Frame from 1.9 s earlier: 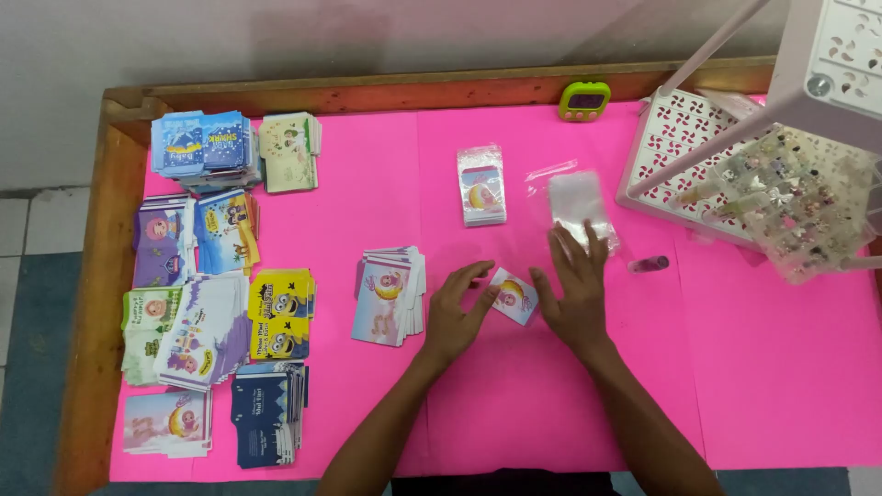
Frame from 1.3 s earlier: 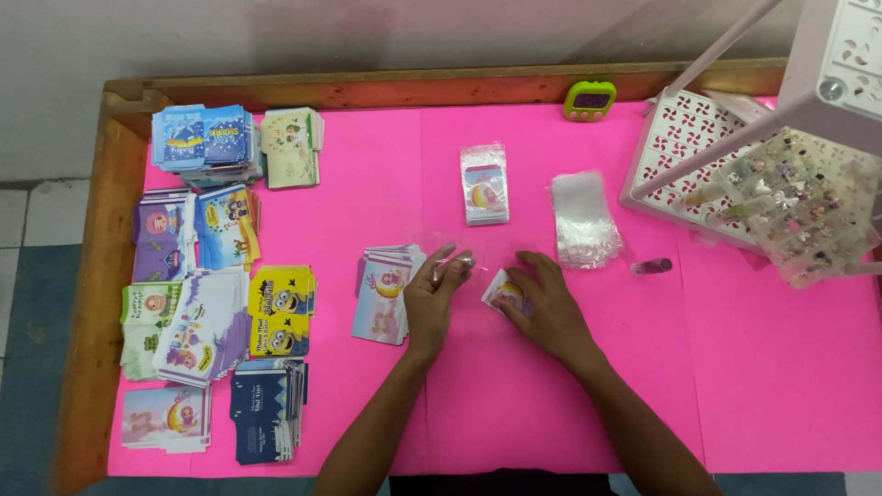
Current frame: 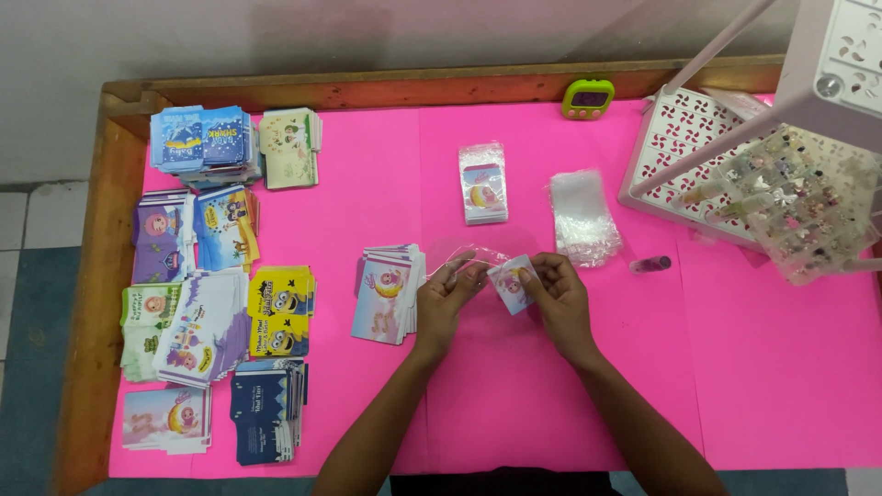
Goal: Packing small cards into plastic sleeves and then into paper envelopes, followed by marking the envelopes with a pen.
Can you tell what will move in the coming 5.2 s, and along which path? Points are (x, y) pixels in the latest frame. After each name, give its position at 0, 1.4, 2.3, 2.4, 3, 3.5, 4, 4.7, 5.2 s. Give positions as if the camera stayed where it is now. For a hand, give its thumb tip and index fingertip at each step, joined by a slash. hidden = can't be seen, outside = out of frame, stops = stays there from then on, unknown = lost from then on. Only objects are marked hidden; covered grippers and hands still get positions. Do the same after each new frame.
small folded envelope with moon cartoon: (515, 284) (485, 275) (496, 267) (494, 267) (496, 267) (489, 266) (499, 267) stops
clear plastic sleeve: (469, 265) (494, 276) (504, 271) (504, 271) (508, 273) (499, 268) (502, 257) stops
left hand: (473, 270)/(472, 253) (488, 275)/(477, 259) (487, 275)/(483, 279) (489, 277)/(483, 281) (497, 287)/(489, 286) (468, 269)/(468, 263) (499, 287)/(489, 273) (484, 278)/(484, 276) (480, 277)/(471, 259)
right hand: (524, 274)/(531, 261) (509, 289)/(509, 273) (516, 284)/(523, 262) (518, 285)/(523, 263) (511, 289)/(518, 275) (554, 259)/(531, 262) (514, 283)/(514, 276) stops

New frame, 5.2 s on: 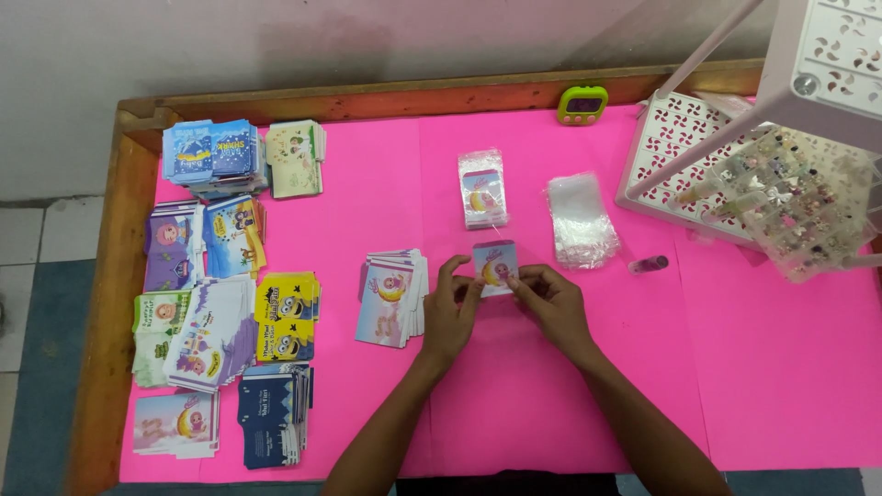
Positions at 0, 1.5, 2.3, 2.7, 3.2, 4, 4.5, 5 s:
small folded envelope with moon cartoon: (496, 267) (477, 196) stops
clear plastic sleeve: (495, 259) (477, 190) stops
unfolded printed envelope with white back: (384, 304) (384, 304) (380, 303) (378, 303) (379, 295) (467, 330) (480, 303) (481, 292)
left hand: (479, 278)/(470, 261) (485, 292)/(484, 277) (423, 282)/(389, 277) (420, 298)/(389, 281) (400, 277)/(397, 281) (472, 295)/(466, 295) (507, 317)/(499, 292) (489, 316)/(507, 288)
right hand: (508, 284)/(511, 276) (484, 218)/(500, 216) (499, 292)/(503, 299) (497, 301)/(501, 303) (497, 301)/(501, 303) (489, 312)/(489, 291) (563, 279)/(565, 291) (623, 266)/(651, 269)

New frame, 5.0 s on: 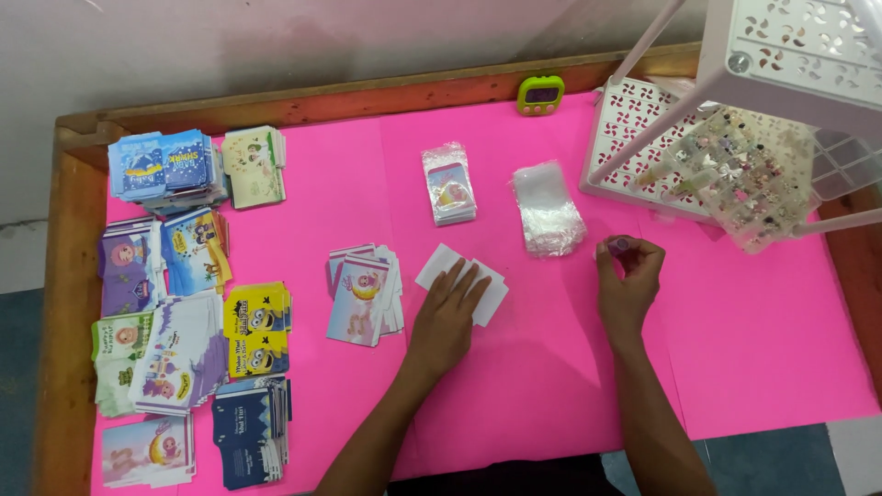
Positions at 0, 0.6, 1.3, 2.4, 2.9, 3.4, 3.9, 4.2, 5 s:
small purple glue stick: (619, 247) (508, 311) (509, 314) (513, 300) (512, 312) (499, 323) (494, 272) (501, 277) (517, 310)
left hand: (471, 307)/(486, 277) (472, 297)/(476, 276) (471, 300)/(476, 286) (469, 301)/(472, 288) (470, 301)/(462, 275) stops
right hand: (598, 246)/(625, 247) (491, 310)/(502, 302) (492, 312)/(500, 305) (499, 301)/(509, 295) (497, 313)/(506, 306) (484, 323)/(493, 316) (474, 273)/(488, 266) (482, 280)/(496, 272) (500, 314)/(510, 303)

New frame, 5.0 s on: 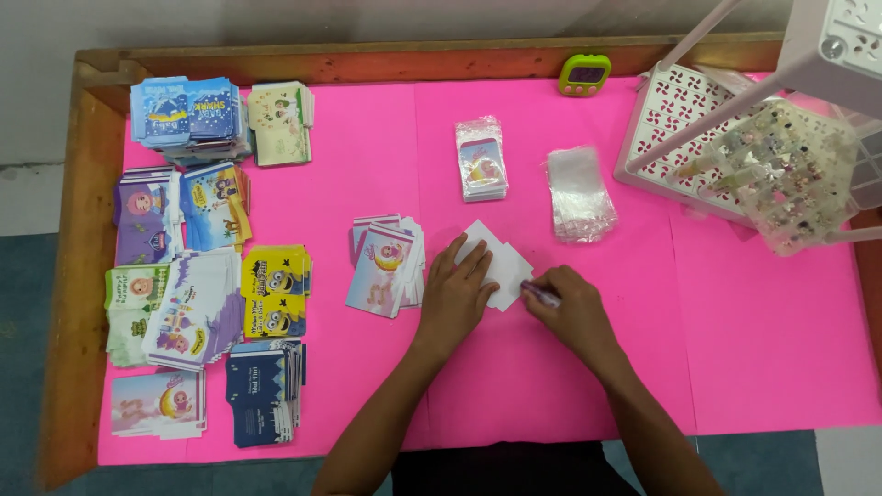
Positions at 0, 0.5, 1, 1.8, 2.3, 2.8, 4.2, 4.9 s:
small purple glue stick: (540, 293) (540, 284) (524, 262) (524, 305) (536, 281) (527, 267) (533, 275) (525, 300)
right hand: (525, 296)/(536, 286) (522, 283)/(536, 276) (508, 265)/(522, 258) (510, 310)/(519, 298) (521, 282)/(534, 275) (511, 270)/(526, 265) (519, 273)/(533, 267) (520, 301)/(530, 300)

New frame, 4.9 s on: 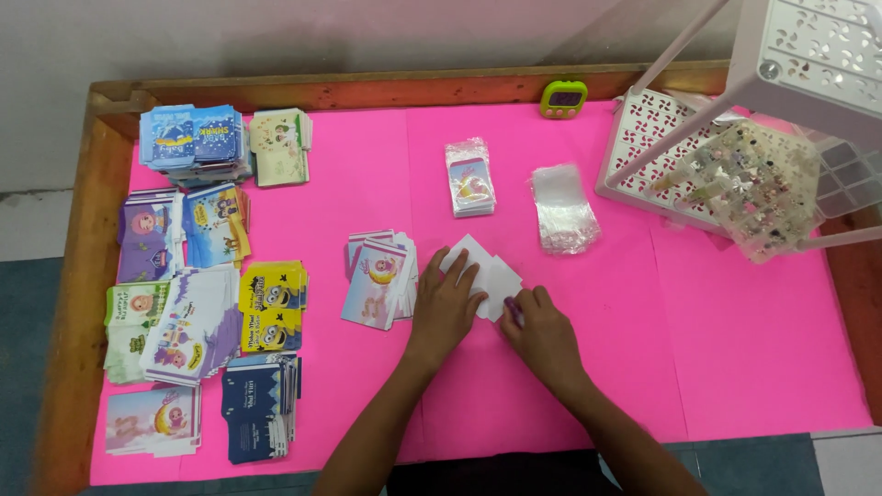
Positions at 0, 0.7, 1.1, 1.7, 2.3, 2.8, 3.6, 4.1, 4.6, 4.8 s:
small purple glue stick: (515, 311) (613, 253) stops
left hand: (484, 291)/(475, 266) (505, 332)/(486, 271) (501, 319)/(491, 276) (490, 308)/(496, 282) (488, 316)/(499, 286) (490, 318)/(500, 289) (486, 319)/(496, 308) (478, 323)/(498, 308) stops
right hand: (510, 312)/(519, 311) (601, 256)/(619, 246) (605, 265)/(666, 238) (512, 300)/(516, 295) (511, 303)/(518, 297) (510, 303)/(518, 298) (526, 293)/(535, 281) (494, 321)/(504, 334) (490, 320)/(504, 332) (505, 316)/(514, 326)

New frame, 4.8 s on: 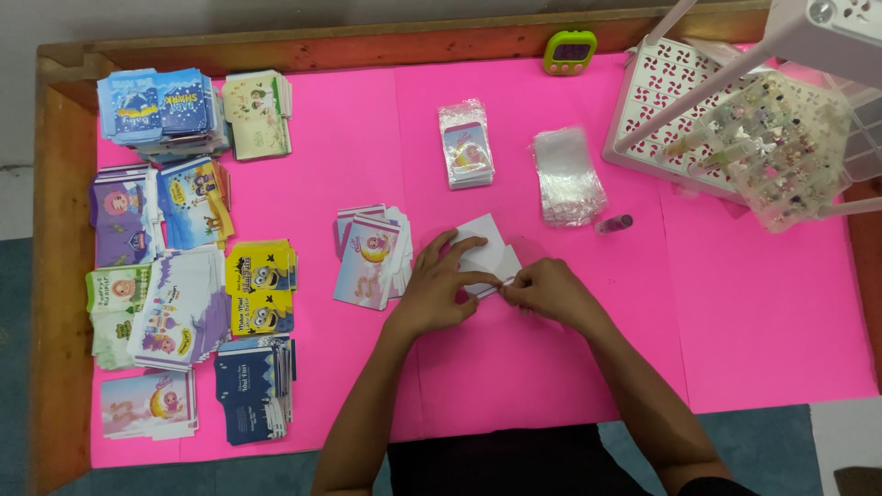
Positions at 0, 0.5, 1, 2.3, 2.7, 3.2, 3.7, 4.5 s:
left hand: (474, 303)/(497, 285) (473, 304)/(496, 286) (469, 304)/(494, 285) (473, 302)/(495, 286) (472, 300)/(493, 284) (472, 300)/(491, 283) (488, 296)/(491, 267) (481, 263)/(486, 243)
right hand: (505, 295)/(514, 304) (528, 286)/(537, 296) (491, 305)/(498, 314) (518, 292)/(524, 301) (486, 305)/(497, 315) (491, 304)/(499, 313) (530, 264)/(538, 268) (502, 267)/(502, 240)

